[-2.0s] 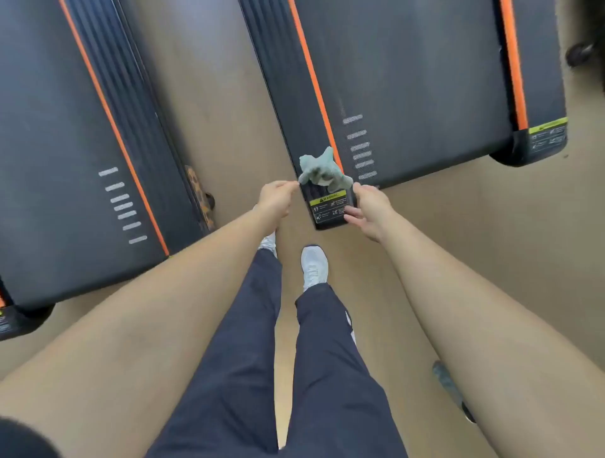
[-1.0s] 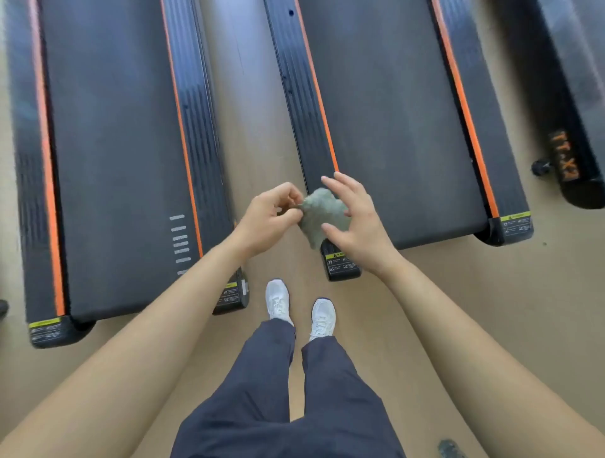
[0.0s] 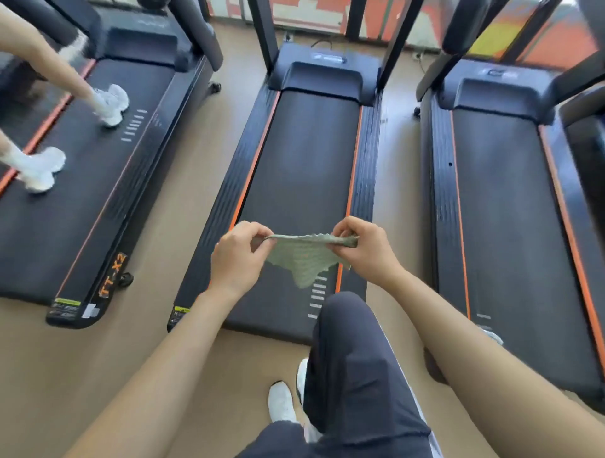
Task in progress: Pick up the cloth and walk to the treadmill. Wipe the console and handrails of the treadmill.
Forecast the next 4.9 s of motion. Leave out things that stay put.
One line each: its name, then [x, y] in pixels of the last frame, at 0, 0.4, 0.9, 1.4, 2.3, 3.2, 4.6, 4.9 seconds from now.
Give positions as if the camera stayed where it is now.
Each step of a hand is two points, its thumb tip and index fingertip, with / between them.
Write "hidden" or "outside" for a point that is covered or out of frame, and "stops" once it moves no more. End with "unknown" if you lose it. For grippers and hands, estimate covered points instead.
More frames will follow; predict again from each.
green cleaning cloth: [305, 255] [336, 103] outside outside outside outside outside outside
left hand: [273, 239]/[272, 240] [312, 67]/[313, 67] outside outside outside outside outside outside
right hand: [330, 245]/[338, 242] [373, 107]/[373, 110] outside outside outside outside outside outside

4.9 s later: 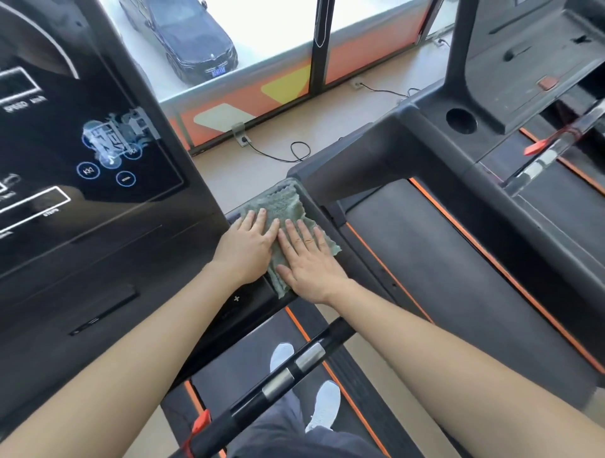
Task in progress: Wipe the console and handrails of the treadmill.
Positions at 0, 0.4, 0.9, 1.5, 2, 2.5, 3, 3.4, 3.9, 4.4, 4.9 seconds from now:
green cleaning cloth: [282, 227] [285, 246] [286, 200] [308, 245] [342, 260] [375, 306] [441, 389] outside outside outside outside
left hand: [273, 242]/[276, 215] [285, 268]/[273, 237] [292, 211]/[282, 182] [305, 286]/[296, 252] [343, 282]/[351, 235] [352, 309]/[382, 284] [417, 398]/[447, 360] outside/[524, 450] outside outside outside/[512, 442]
right hand: [278, 264]/[283, 228] [285, 288]/[286, 252] [290, 225]/[295, 194] [307, 293]/[318, 255] [345, 281]/[362, 244] [381, 332]/[405, 298] [443, 426]/[472, 390] outside outside outside outside

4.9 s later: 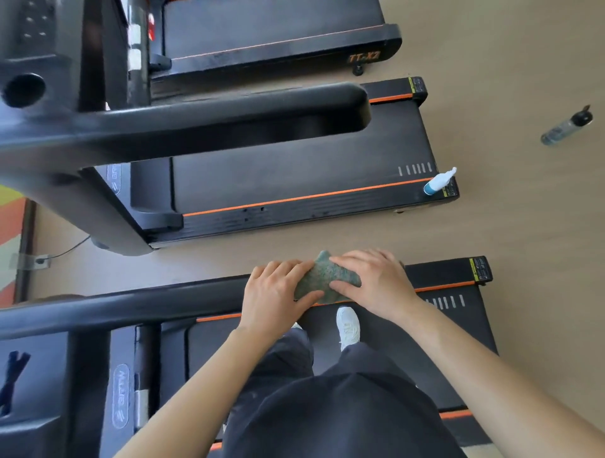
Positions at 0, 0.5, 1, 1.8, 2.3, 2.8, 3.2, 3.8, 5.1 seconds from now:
green cleaning cloth: [323, 278] [232, 288] [254, 285] [370, 269] [344, 268] [259, 282] [188, 292] [117, 305] [62, 321]
left hand: [319, 290]/[307, 266] [233, 303]/[219, 281] [242, 280]/[241, 274] [364, 269]/[356, 256] [329, 262]/[330, 261] [240, 277]/[249, 271] [158, 284]/[178, 281] [93, 298]/[103, 289] [52, 333]/[46, 302]
right hand: [332, 281]/[332, 261] [238, 295]/[242, 271] [261, 285]/[259, 267] [383, 261]/[373, 254] [349, 256]/[343, 258] [266, 271]/[263, 269] [191, 282]/[195, 280] [119, 296]/[123, 292] [68, 332]/[56, 293]

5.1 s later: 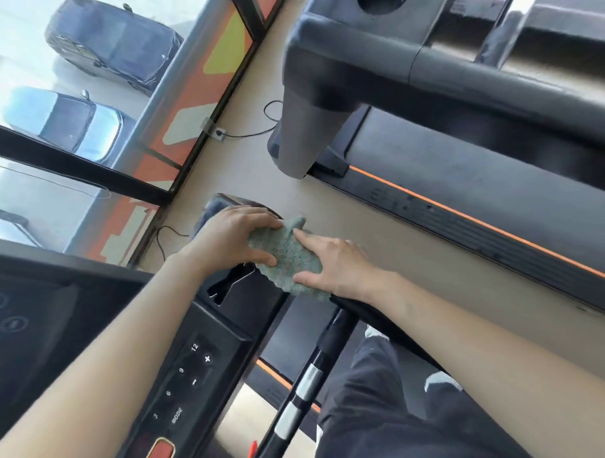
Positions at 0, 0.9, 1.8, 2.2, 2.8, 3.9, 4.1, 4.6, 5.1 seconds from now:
green cleaning cloth: [287, 257] [487, 374] outside [578, 430] [389, 322] [266, 291] [296, 303] [344, 335] [333, 344]
left hand: [278, 265]/[279, 227] [471, 393]/[465, 337] outside [554, 438]/[556, 413] [365, 327]/[369, 331] [251, 319]/[253, 324] [284, 334]/[283, 340] [339, 318]/[337, 324] [334, 343]/[321, 353]
right hand: [292, 276]/[293, 226] [506, 414]/[505, 345] outside outside [416, 349]/[406, 313] [324, 289]/[286, 284] [344, 303]/[329, 303] [339, 366]/[346, 326] [338, 362]/[329, 349]

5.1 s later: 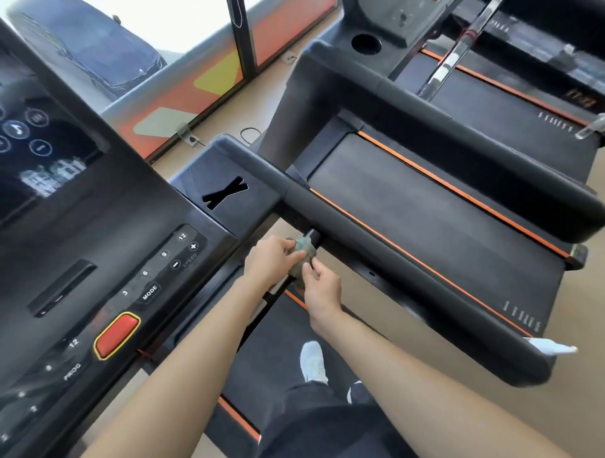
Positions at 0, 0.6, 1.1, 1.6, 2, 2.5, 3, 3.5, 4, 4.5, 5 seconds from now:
green cleaning cloth: [302, 253] [301, 260] [254, 315] [211, 368] [206, 378] [265, 308] [292, 267] [238, 342] [179, 403] [173, 422] [184, 403]
left hand: [303, 251]/[291, 261] [304, 252]/[303, 242] [254, 317]/[253, 321] [202, 374]/[199, 374] [195, 373]/[205, 371] [257, 293]/[256, 293] [291, 270]/[288, 254] [220, 334]/[218, 354] [161, 426]/[156, 427] [174, 438]/[185, 434] [182, 415]/[184, 403]
right hand: [304, 266]/[297, 258] [309, 269]/[317, 254] [261, 315]/[266, 304] [212, 377]/[214, 364] [216, 384]/[212, 382] [283, 299]/[280, 295] [297, 273]/[303, 272] [251, 338]/[255, 332] [207, 386]/[189, 382] [165, 415]/[153, 411] [181, 395]/[186, 381]

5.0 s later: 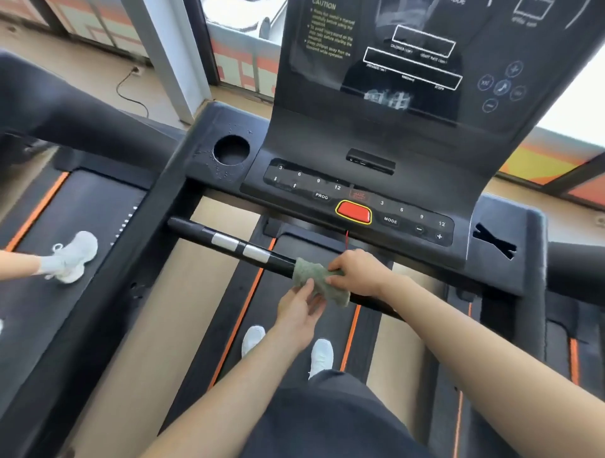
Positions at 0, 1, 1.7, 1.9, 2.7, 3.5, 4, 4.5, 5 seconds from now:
green cleaning cloth: [319, 280] [237, 254] [208, 237] [207, 236] [286, 271] [308, 282] [206, 258] [82, 203] [113, 262]
left hand: [313, 283]/[316, 280] [210, 255]/[199, 261] [178, 229]/[181, 226] [173, 220]/[182, 226] [280, 262]/[278, 259] [285, 278]/[287, 279] [179, 253]/[183, 259] [25, 214]/[36, 207] [86, 267]/[88, 255]
right hand: [327, 277]/[331, 274] [219, 243]/[219, 242] [180, 221]/[185, 218] [174, 217]/[180, 217] [288, 276]/[274, 253] [315, 273]/[324, 269] [228, 253]/[232, 253] [140, 212]/[124, 204] [134, 268]/[131, 259]

